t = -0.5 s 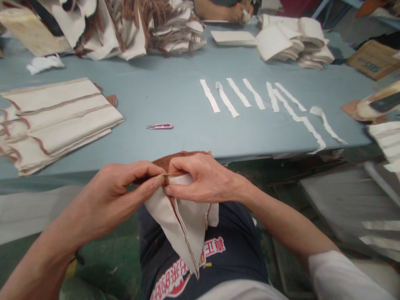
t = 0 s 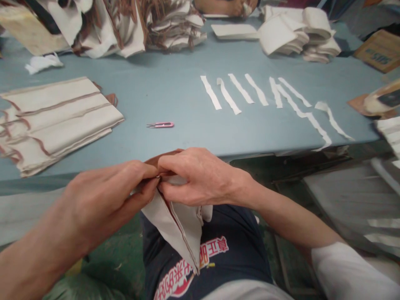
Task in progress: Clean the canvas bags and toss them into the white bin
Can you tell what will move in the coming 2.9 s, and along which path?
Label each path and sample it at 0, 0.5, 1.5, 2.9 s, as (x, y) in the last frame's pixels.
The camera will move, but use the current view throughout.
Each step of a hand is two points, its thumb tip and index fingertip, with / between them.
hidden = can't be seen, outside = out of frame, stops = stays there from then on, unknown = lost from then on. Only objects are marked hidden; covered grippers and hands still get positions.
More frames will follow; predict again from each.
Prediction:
cream canvas bag with brown lining: (181, 212) (189, 210) (194, 203) (179, 190)
left hand: (149, 184)/(156, 188) (152, 201)/(179, 192) (178, 182)/(175, 196) (179, 191)/(171, 208)
right hand: (166, 183)/(168, 185) (172, 187)/(182, 193) (190, 186)/(192, 191) (169, 207)/(187, 211)

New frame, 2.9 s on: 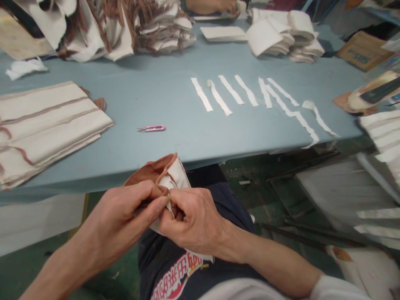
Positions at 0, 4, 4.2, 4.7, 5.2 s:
cream canvas bag with brown lining: (169, 196) (206, 183) (194, 187) (181, 198) (178, 207)
white fabric strip: (308, 128) (280, 118) (241, 119) (187, 163) (176, 174)
left hand: (167, 198)/(160, 215) (201, 157)/(197, 161) (202, 157)/(202, 164) (183, 176)/(185, 179) (171, 186)/(175, 192)
right hand: (160, 213)/(177, 217) (249, 122)/(242, 133) (220, 133)/(210, 148) (187, 163)/(190, 172) (176, 172)/(183, 180)

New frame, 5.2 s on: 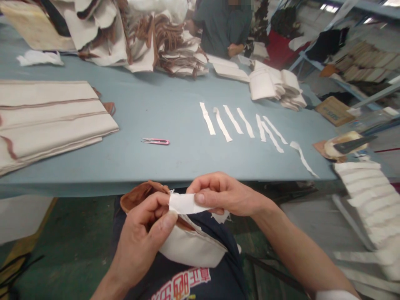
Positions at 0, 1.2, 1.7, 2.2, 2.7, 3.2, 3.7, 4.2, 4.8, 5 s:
cream canvas bag with brown lining: (178, 233) (175, 236) (187, 238) (187, 242) (181, 240) (179, 227) (166, 232) (162, 237) (156, 239) (155, 239)
white fabric strip: (194, 204) (196, 200) (189, 199) (185, 203) (180, 203) (196, 217) (180, 225) (174, 234) (162, 228) (163, 228)
left hand: (176, 209)/(175, 215) (155, 193)/(154, 202) (181, 201)/(182, 216) (181, 207)/(180, 221) (177, 208)/(180, 214) (174, 204)/(171, 188) (160, 212)/(153, 229) (152, 213)/(143, 240) (151, 216)/(143, 245) (152, 213)/(145, 242)
right hand: (191, 200)/(189, 205) (234, 199)/(241, 207) (222, 188)/(221, 186) (177, 218)/(184, 206) (178, 203)/(180, 207) (188, 210)/(189, 212) (169, 222)/(177, 219) (156, 235)/(173, 227) (155, 227)/(163, 229) (154, 229)/(163, 230)

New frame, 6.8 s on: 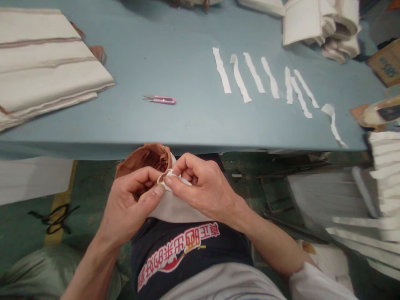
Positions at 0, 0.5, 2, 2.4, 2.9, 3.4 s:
cream canvas bag with brown lining: (166, 195) (167, 196) (174, 198) (181, 200) (198, 212) (190, 208)
white fabric strip: (172, 180) (171, 184) (185, 202) (180, 193) (197, 202) (195, 205)
left hand: (168, 186)/(165, 195) (163, 185)/(163, 195) (169, 194)/(175, 197) (169, 187)/(175, 187) (173, 180)/(179, 195) (161, 177)/(172, 182)
right hand: (164, 180)/(176, 182) (162, 182)/(171, 184) (168, 190)/(188, 188) (175, 175)/(184, 183) (179, 193)/(168, 149) (186, 182)/(204, 178)

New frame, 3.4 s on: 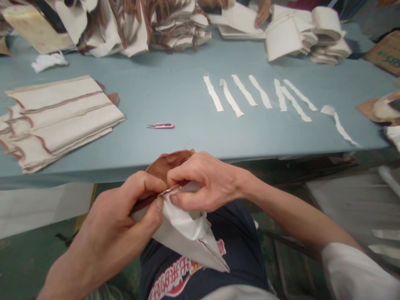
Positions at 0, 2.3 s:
white fabric strip: (184, 218) (179, 230)
left hand: (156, 194)/(165, 198) (175, 190)/(157, 223)
right hand: (176, 198)/(191, 194) (175, 201)/(184, 207)

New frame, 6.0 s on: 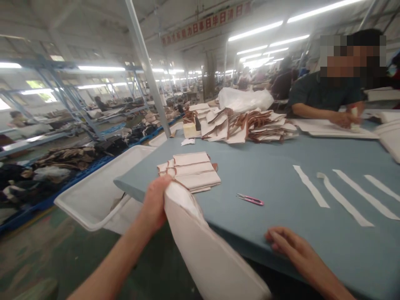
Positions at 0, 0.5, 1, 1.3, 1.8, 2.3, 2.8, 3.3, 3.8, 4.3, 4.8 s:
cream canvas bag with brown lining: (206, 254) (126, 163) hidden hidden hidden hidden hidden hidden hidden hidden hidden
cream canvas bag with brown lining: (191, 163) (191, 163) (208, 174) (227, 188) (208, 209) (287, 284) (341, 292) outside (299, 293) (295, 295) (294, 288)
left hand: (188, 180)/(187, 199) (135, 172)/(129, 170) unknown
right hand: (269, 230)/(267, 237) (266, 226)/(273, 241) (272, 229)/(274, 244) (268, 223)/(278, 213) (199, 234)/(208, 203) (326, 261)/(294, 259) (384, 280)/(333, 264) (320, 296)/outside outside (304, 290)/outside (310, 292)/outside

